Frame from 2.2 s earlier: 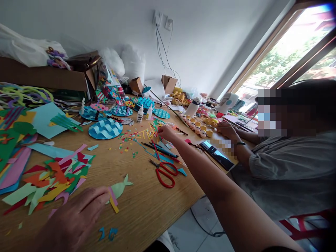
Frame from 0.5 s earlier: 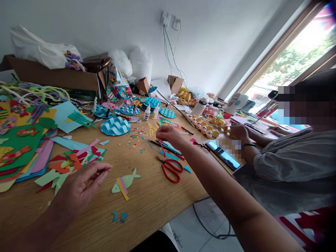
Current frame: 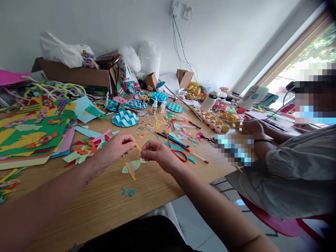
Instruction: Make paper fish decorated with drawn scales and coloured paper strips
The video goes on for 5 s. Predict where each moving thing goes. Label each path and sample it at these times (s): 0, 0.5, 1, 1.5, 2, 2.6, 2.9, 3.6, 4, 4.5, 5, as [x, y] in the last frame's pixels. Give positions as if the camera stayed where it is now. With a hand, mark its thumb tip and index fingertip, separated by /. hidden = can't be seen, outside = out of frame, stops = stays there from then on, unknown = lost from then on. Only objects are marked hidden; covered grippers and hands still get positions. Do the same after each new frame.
yellow paper strip: [139, 148] [142, 151] [136, 158] [133, 165] stops
left hand: [139, 143]/[134, 149] [142, 145]/[135, 150] [136, 152]/[133, 155] [132, 160]/[130, 163] [131, 159]/[130, 162] [129, 159]/[129, 162] [129, 159]/[129, 162] [128, 159]/[129, 162] [128, 159]/[128, 161] [125, 156]/[130, 158] [124, 184]/[138, 178]
right hand: [141, 153]/[143, 153] [146, 154]/[142, 155] [141, 164]/[140, 167] [139, 173]/[139, 176] [138, 175]/[139, 176] [137, 175]/[139, 177] [138, 176]/[139, 177] [137, 177]/[139, 178] [137, 177]/[140, 178] [140, 173]/[138, 176] [135, 164]/[133, 168]

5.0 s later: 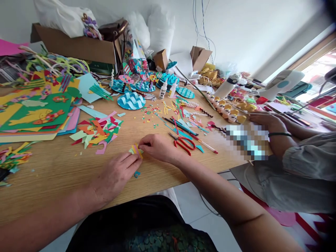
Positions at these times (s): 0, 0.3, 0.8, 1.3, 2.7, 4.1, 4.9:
left hand: [129, 166]/[143, 161] [132, 166]/[144, 161] [132, 167]/[143, 163] [133, 167]/[143, 162] [129, 172]/[145, 167] [146, 160]/[162, 163] [156, 159]/[166, 163]
right hand: [141, 147]/[139, 151] [141, 147]/[138, 151] [140, 145]/[137, 148] [142, 143]/[139, 147] [141, 148]/[139, 155] [182, 110]/[178, 110] [177, 112]/[176, 112]

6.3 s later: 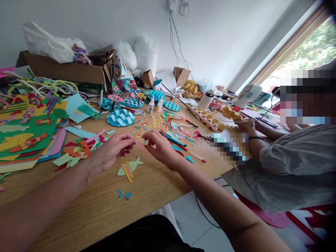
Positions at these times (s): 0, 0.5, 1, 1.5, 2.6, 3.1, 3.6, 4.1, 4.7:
pink paper strip: [140, 143] [136, 152] [133, 158] [131, 166] [130, 167] [130, 167] [131, 167] stops
left hand: [138, 141]/[134, 144] [137, 149]/[134, 153] [133, 155]/[131, 159] [132, 160]/[129, 162] [127, 160]/[127, 163] unknown
right hand: [146, 145]/[141, 140] [140, 154]/[137, 154] [137, 163]/[137, 164] [137, 171]/[138, 174] [135, 174]/[137, 176] [134, 174]/[137, 176] [135, 177]/[136, 177] [145, 171]/[136, 173] [134, 166]/[131, 171]

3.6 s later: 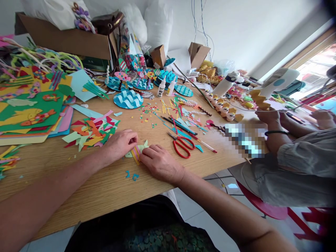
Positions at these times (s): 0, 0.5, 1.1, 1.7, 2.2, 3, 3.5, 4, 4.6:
small blue paper scrap: [135, 176] [135, 176] [136, 182] [137, 182] [137, 182] [141, 186] stops
left hand: [133, 143]/[134, 145] [133, 139]/[136, 142] [137, 169]/[146, 162] [137, 171]/[145, 163] [138, 173]/[145, 163] [112, 154]/[124, 147] [127, 136]/[125, 140] [125, 133]/[127, 131] [124, 134]/[126, 133]
right hand: [142, 160]/[143, 160] [153, 155]/[144, 156] [142, 150]/[138, 154] [140, 146]/[136, 150] [139, 145]/[136, 150] [156, 136]/[151, 139] [174, 140]/[169, 142] [186, 121]/[181, 120] [183, 117]/[177, 115]

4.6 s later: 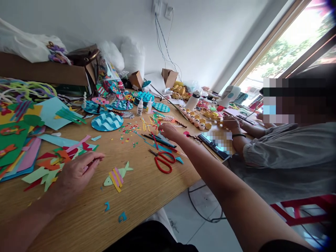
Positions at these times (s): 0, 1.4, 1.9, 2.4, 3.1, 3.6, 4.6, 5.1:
left hand: [101, 160]/[105, 158] [104, 165]/[110, 162] [104, 162]/[111, 162] [103, 163]/[110, 163] [107, 165]/[113, 164] [109, 166]/[113, 165] [107, 165]/[112, 163] [106, 162]/[109, 160]

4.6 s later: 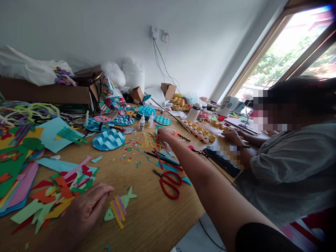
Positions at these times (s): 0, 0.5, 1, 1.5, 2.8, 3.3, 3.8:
yellow paper strip: hidden [159, 133] [128, 170] [126, 178] [126, 189] [124, 200] [123, 202]
left hand: [108, 195]/[114, 191] [108, 192]/[111, 188] [127, 173]/[125, 172] [122, 177]/[118, 182] [126, 184]/[121, 186] [122, 191]/[120, 195] [120, 193]/[119, 196]

